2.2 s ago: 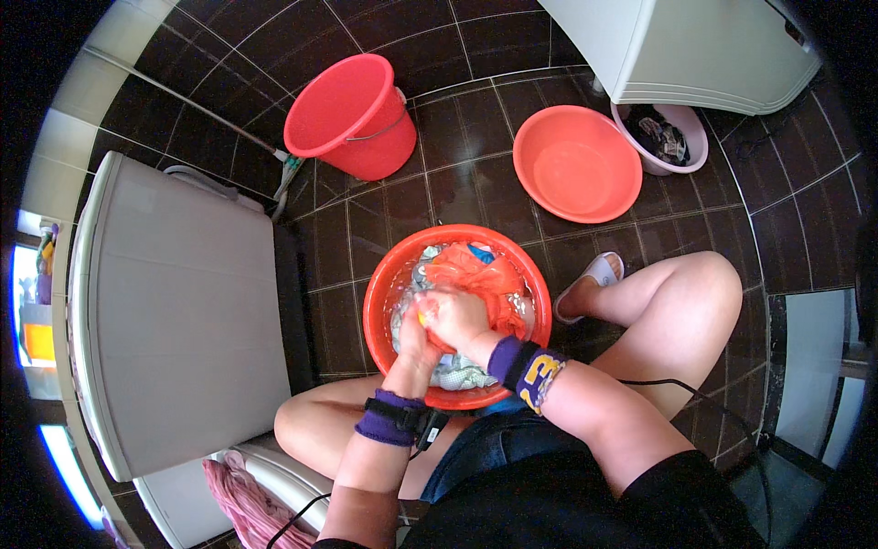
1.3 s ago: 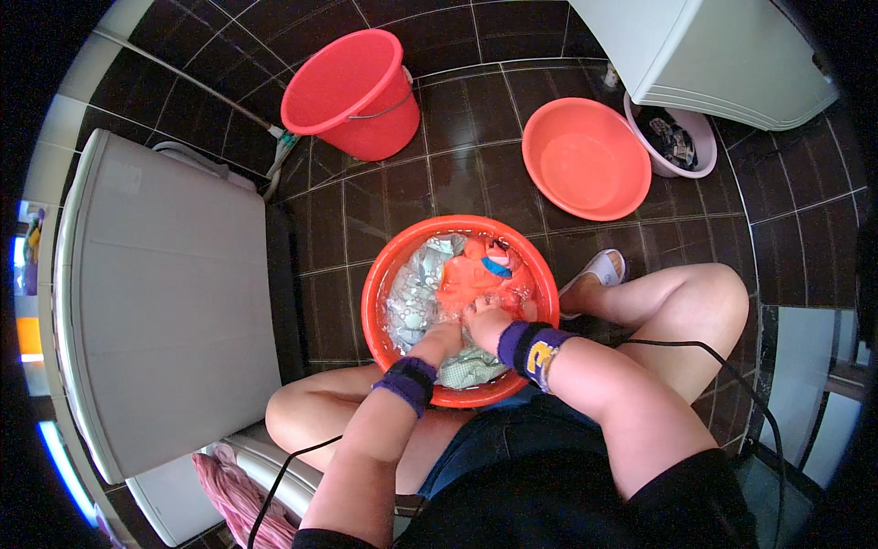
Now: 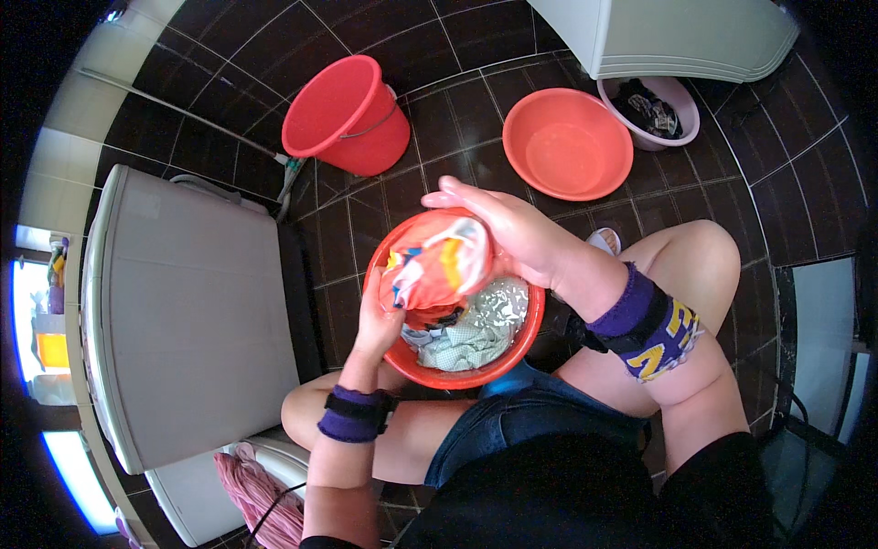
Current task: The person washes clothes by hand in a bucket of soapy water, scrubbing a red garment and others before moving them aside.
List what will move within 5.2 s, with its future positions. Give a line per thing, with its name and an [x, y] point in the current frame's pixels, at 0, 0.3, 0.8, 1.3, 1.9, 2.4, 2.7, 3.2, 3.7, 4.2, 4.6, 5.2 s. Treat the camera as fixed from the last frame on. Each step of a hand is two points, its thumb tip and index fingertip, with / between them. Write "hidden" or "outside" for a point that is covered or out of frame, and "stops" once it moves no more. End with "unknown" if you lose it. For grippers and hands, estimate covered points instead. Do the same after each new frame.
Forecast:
orange garment with colorful print: [436, 268] [431, 288] [439, 283] [436, 286] [424, 289] [427, 298] [438, 302] [437, 308] [415, 299] [429, 301] [445, 300] [457, 312]
left hand: [409, 294]/[395, 268] [404, 299]/[399, 255] [393, 255]/[410, 237] [400, 265]/[415, 254] [373, 269]/[408, 251] [406, 254]/[416, 250] [440, 273]/[434, 266] [435, 263]/[429, 258] [326, 260]/[363, 221] [385, 245]/[390, 253] [432, 245]/[426, 245] [451, 268]/[437, 260]
right hand: [448, 186]/[424, 216] [467, 237]/[452, 238] [460, 256]/[428, 266] [429, 307]/[423, 297] [432, 267]/[411, 290] [420, 309]/[423, 326] [433, 330]/[434, 324] [432, 300]/[432, 301] [447, 254]/[400, 302] [430, 279]/[417, 311] [429, 305]/[422, 299] [440, 315]/[448, 312]

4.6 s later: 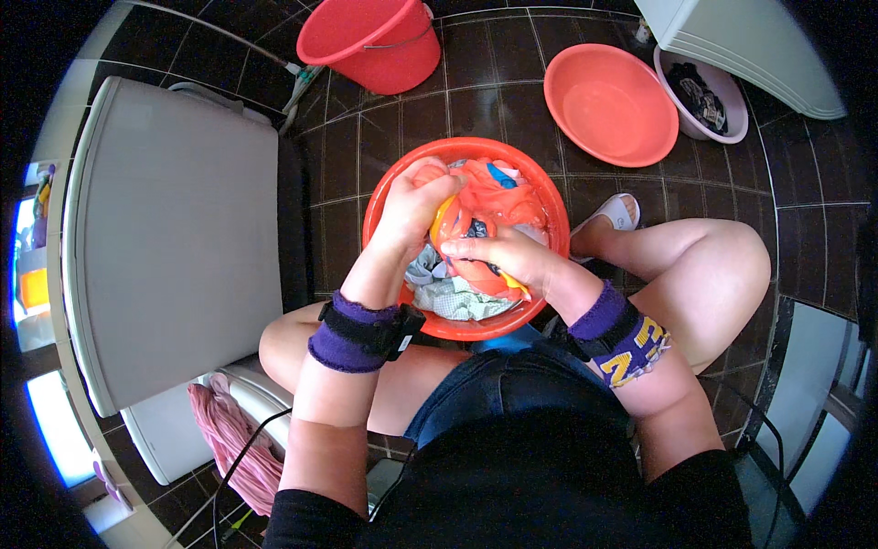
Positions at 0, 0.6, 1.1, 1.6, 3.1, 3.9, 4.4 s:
orange garment with colorful print: [466, 244] [470, 257] [445, 247] [441, 253] [368, 71] [321, 44] hidden
orange garment with blue and yellow patches: [503, 195] [503, 195] [503, 195] [503, 195] [503, 195] [503, 195] [472, 192]
left hand: [459, 177]/[452, 176] [471, 206]/[454, 195] [354, 201]/[402, 172] [425, 180]/[412, 201] [339, 85]/[368, 82] [390, 107]/[396, 103] [456, 194]/[453, 179]
right hand: [448, 248]/[438, 239] [451, 258]/[460, 255] [463, 222]/[428, 250] [419, 268]/[431, 280] [386, 55]/[384, 66] [417, 83]/[413, 86] [484, 199]/[481, 177]

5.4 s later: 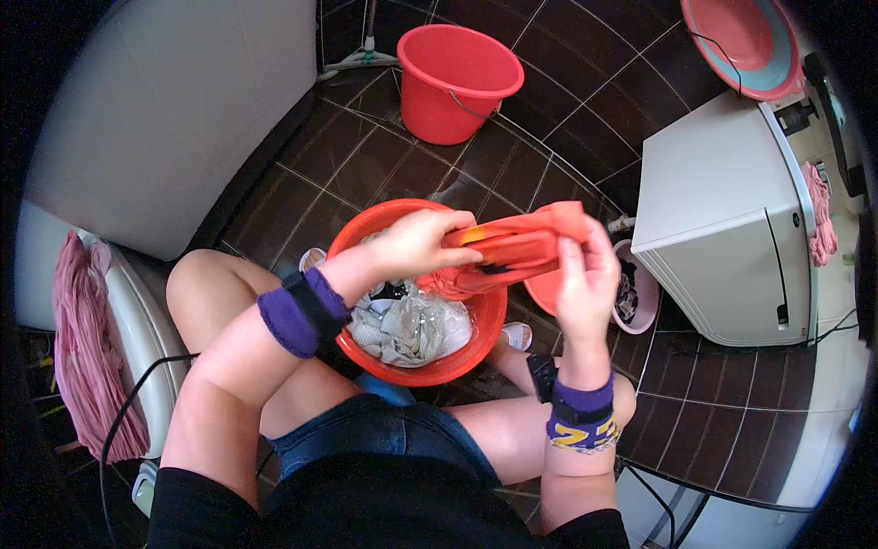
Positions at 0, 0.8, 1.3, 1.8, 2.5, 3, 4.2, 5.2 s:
orange garment with blue and yellow patches: [508, 250] [430, 263] [428, 270] [430, 260] [450, 200] [488, 236] [434, 279] [465, 264]
left hand: [476, 257]/[470, 239] [407, 269]/[403, 270] [405, 296]/[401, 294] [424, 263]/[419, 244] [462, 148]/[451, 136] [415, 177]/[418, 178] [422, 249]/[403, 247] [452, 270]/[427, 257]
right hand: [567, 235]/[564, 210] [454, 270]/[449, 264] [416, 293]/[416, 288] [433, 261]/[435, 251] [434, 279]/[443, 259] [535, 240]/[535, 199] [423, 291]/[422, 283] [463, 277]/[453, 277]

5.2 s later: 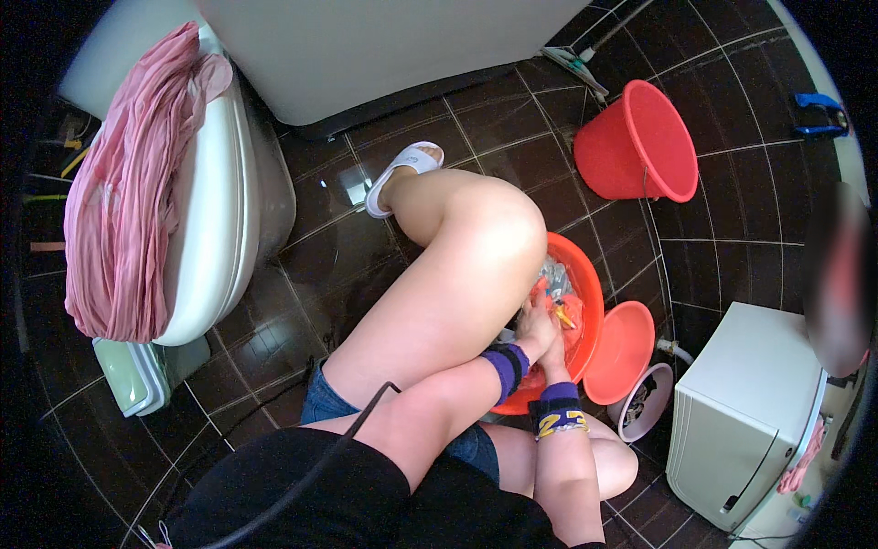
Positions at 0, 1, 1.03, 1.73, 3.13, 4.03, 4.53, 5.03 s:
orange garment with blue and yellow patches: [561, 314] [570, 311] [570, 310] [562, 312] [540, 321] [537, 320] [555, 319] [538, 317]
left hand: [553, 316]/[539, 289] [571, 305]/[563, 306] [571, 306]/[563, 304] [558, 310]/[538, 283] [529, 296]/[506, 265] [539, 282]/[523, 275] [547, 285]/[549, 293] [540, 283]/[530, 277]
right hand: [547, 319]/[538, 313] [579, 320]/[566, 315] [579, 321]/[567, 316] [552, 317]/[544, 308] [519, 319]/[526, 301] [541, 308]/[547, 300] [558, 300]/[547, 306] [553, 305]/[553, 300]

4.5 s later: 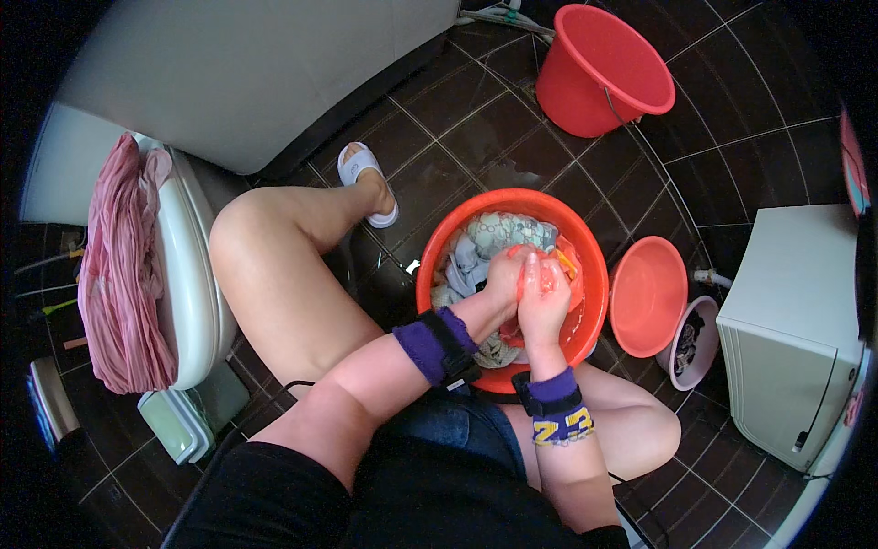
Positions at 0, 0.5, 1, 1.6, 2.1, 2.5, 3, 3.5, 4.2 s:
left hand: [529, 246]/[535, 253] [523, 246]/[514, 243] [517, 268]/[498, 246] [522, 254]/[492, 238] [528, 246]/[534, 249] [520, 251]/[526, 257] [514, 265]/[499, 236] [512, 266]/[492, 235] [514, 276]/[497, 244]
right hand: [533, 258]/[526, 269] [546, 265]/[547, 260] [515, 292]/[522, 270] [529, 274]/[537, 264] [523, 266]/[522, 277] [549, 258]/[545, 262] [530, 277]/[534, 266] [514, 294]/[519, 275] [517, 294]/[522, 278]

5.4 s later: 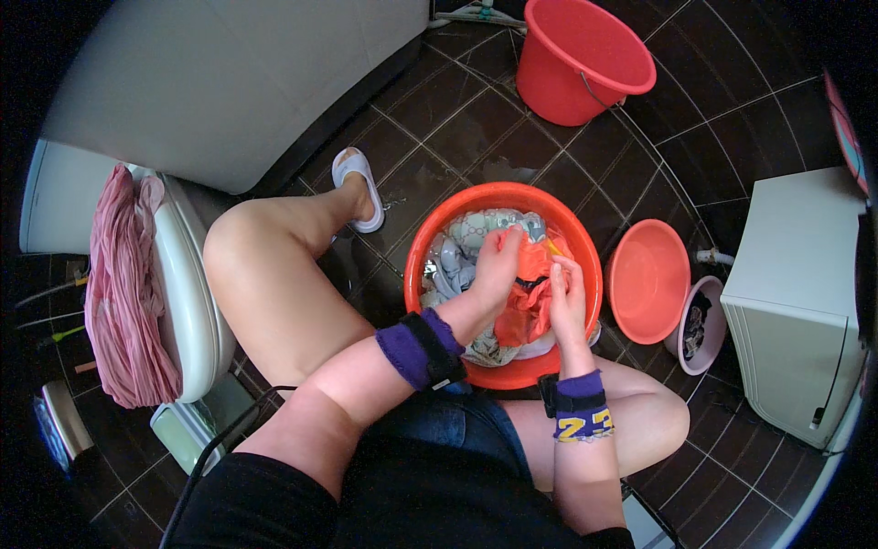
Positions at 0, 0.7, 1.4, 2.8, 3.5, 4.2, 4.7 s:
left hand: [518, 228]/[520, 234] [494, 259]/[471, 234] [513, 239]/[502, 240] [500, 256]/[497, 249] [501, 253]/[493, 241] [516, 239]/[515, 244] [523, 247]/[531, 253]
right hand: [550, 268]/[555, 260] [517, 298]/[519, 270] [502, 281]/[511, 275] [518, 283]/[526, 264] [520, 280]/[529, 259] [507, 279]/[517, 280] [532, 258]/[522, 273]

